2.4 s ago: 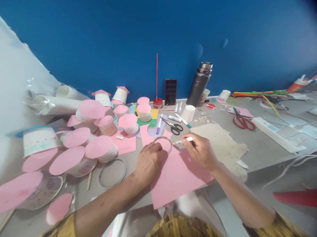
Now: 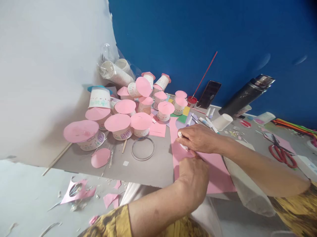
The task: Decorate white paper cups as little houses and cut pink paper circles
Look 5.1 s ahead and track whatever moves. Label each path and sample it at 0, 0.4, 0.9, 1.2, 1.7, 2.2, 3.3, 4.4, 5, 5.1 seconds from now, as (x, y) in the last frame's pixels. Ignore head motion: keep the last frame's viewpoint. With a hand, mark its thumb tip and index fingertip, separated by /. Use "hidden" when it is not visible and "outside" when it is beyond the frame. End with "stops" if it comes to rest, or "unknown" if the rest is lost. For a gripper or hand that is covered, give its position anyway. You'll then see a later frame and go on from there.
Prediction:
white marker pen: (181, 137) (176, 132) (182, 124) (182, 124) (190, 118) (216, 121) (206, 118) (206, 123) stops
metal ring: (187, 147) (186, 144) (190, 141) (190, 140) (191, 139) (191, 139) (159, 138) stops
large pink paper sheet: (201, 165) (201, 165) (201, 165) (201, 165) (201, 165) (201, 165) (201, 165) (199, 162) (216, 186) (210, 183)
left hand: (193, 179)/(197, 170) (193, 175)/(195, 159) (192, 165)/(195, 162) (190, 156)/(193, 157) (184, 153)/(188, 156) (189, 148)/(185, 152) (163, 149)/(162, 150) (174, 161)/(173, 161) (196, 166)/(191, 159) (191, 162)/(184, 153)
right hand: (177, 138)/(188, 143) (173, 133)/(183, 137) (178, 117)/(184, 124) (179, 117)/(184, 123) (187, 113)/(192, 119) (218, 113)/(217, 122) (205, 129)/(203, 121) (209, 159)/(211, 160) (224, 168)/(223, 169) (217, 143)/(215, 146)

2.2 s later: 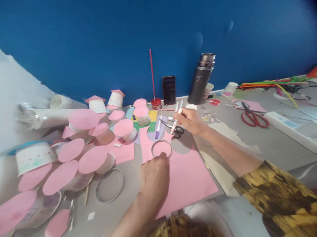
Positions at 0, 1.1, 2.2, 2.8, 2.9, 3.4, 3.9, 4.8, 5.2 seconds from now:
metal ring: (162, 149) (125, 167) (123, 168) stops
large pink paper sheet: (177, 173) (177, 173) (174, 174) (176, 213) (171, 210) (148, 196) (160, 221) (157, 220) (152, 222)
black-handled scissors: (174, 129) (174, 129) (174, 129) (174, 129) (174, 129) (176, 126) (191, 177) (183, 198) (182, 205)
left hand: (164, 160)/(162, 164) (133, 176)/(136, 176) (147, 186)/(148, 184) (148, 201)/(157, 182) (146, 195)/(149, 177) (124, 198)/(129, 177) (130, 205)/(138, 169) (128, 201)/(129, 167) (128, 212)/(138, 180)
right hand: (173, 114)/(178, 122) (176, 129)/(173, 121) (186, 163)/(188, 162) (192, 174)/(194, 174) (184, 145)/(185, 147) (179, 130)/(180, 132) (190, 198)/(193, 197) (190, 223)/(194, 220) (193, 231)/(192, 224)

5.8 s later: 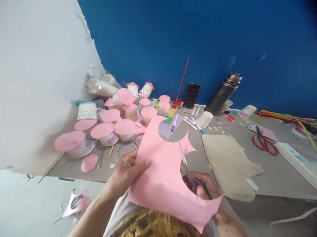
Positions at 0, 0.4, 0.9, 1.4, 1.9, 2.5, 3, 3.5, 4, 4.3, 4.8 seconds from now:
large pink paper sheet: (166, 175) (165, 176) (162, 176) (158, 179) (155, 179) (150, 179) (148, 181) (148, 181) (146, 180) (149, 179) (174, 146)
black-handled scissors: (189, 174) (188, 172) (185, 172) (184, 173) (184, 173) (186, 176) (187, 177) (186, 175) (186, 178) (200, 169) (213, 142)
left hand: (151, 161)/(155, 150) (150, 162)/(154, 152) (147, 162)/(151, 152) (147, 160)/(151, 149) (145, 157)/(149, 145) (147, 155)/(154, 142) (149, 155)/(157, 141) (149, 155)/(158, 143) (149, 155)/(155, 148) (156, 154)/(162, 149) (192, 121)/(190, 120)
right hand: (197, 186)/(189, 195) (194, 187)/(192, 197) (191, 186)/(188, 196) (189, 187)/(186, 197) (188, 187)/(185, 196) (191, 190)/(184, 196) (191, 190)/(185, 197) (191, 190)/(183, 196) (190, 192)/(185, 198) (203, 183)/(191, 182) (195, 145)/(200, 148)

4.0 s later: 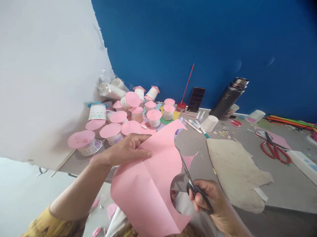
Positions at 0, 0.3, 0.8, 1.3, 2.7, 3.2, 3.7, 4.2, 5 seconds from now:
large pink paper sheet: (151, 180) (154, 179) (178, 148) (181, 147) (177, 147) (176, 146) (178, 146) (176, 144) (179, 147)
black-handled scissors: (190, 180) (204, 171) (216, 145) (214, 152) (200, 177) (200, 176) (200, 178) (199, 180) (200, 181)
left hand: (154, 155)/(159, 150) (160, 154)/(166, 150) (197, 124)/(195, 123) (189, 156)/(194, 164) (183, 148)/(187, 151) (184, 150)/(184, 151) (185, 151)/(185, 152) (179, 148)/(183, 151) (180, 150)/(188, 159)
right hand: (193, 196)/(188, 202) (208, 187)/(195, 186) (199, 149)/(205, 151) (193, 156)/(199, 157) (199, 188)/(190, 192) (196, 187)/(190, 192) (197, 188)/(193, 195) (196, 193)/(193, 199) (197, 192)/(193, 199)

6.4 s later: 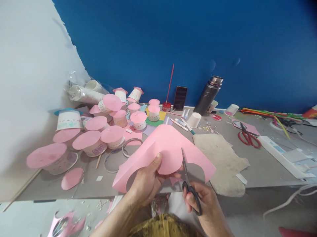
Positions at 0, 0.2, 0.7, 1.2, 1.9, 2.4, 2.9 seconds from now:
large pink paper sheet: (165, 149) (164, 149) (164, 154) stops
black-handled scissors: (187, 180) (187, 183) (188, 183) (188, 184) (189, 187) stops
left hand: (166, 151)/(173, 155) (164, 152)/(174, 157) (164, 155)/(174, 157) (165, 157)/(175, 163) (162, 162)/(175, 172) (162, 163)/(175, 176) (161, 164)/(175, 179)
right hand: (185, 195)/(187, 204) (186, 195)/(183, 203) (187, 197)/(185, 203) (188, 198)/(184, 204) (189, 203)/(186, 207) (192, 202)/(186, 209) (192, 204)/(186, 212)

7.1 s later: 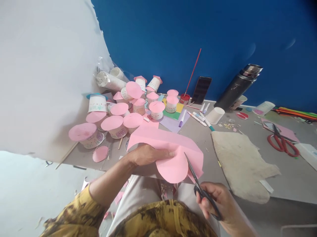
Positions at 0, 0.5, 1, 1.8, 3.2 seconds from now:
large pink paper sheet: (169, 146) (169, 147) (168, 149) (172, 153) (169, 153)
black-handled scissors: (198, 184) (197, 187) (194, 186) (194, 183) (191, 184)
right hand: (199, 200)/(197, 206) (198, 203)/(198, 211) (197, 201)/(195, 208) (195, 197)/(193, 206) (192, 197)/(192, 205)

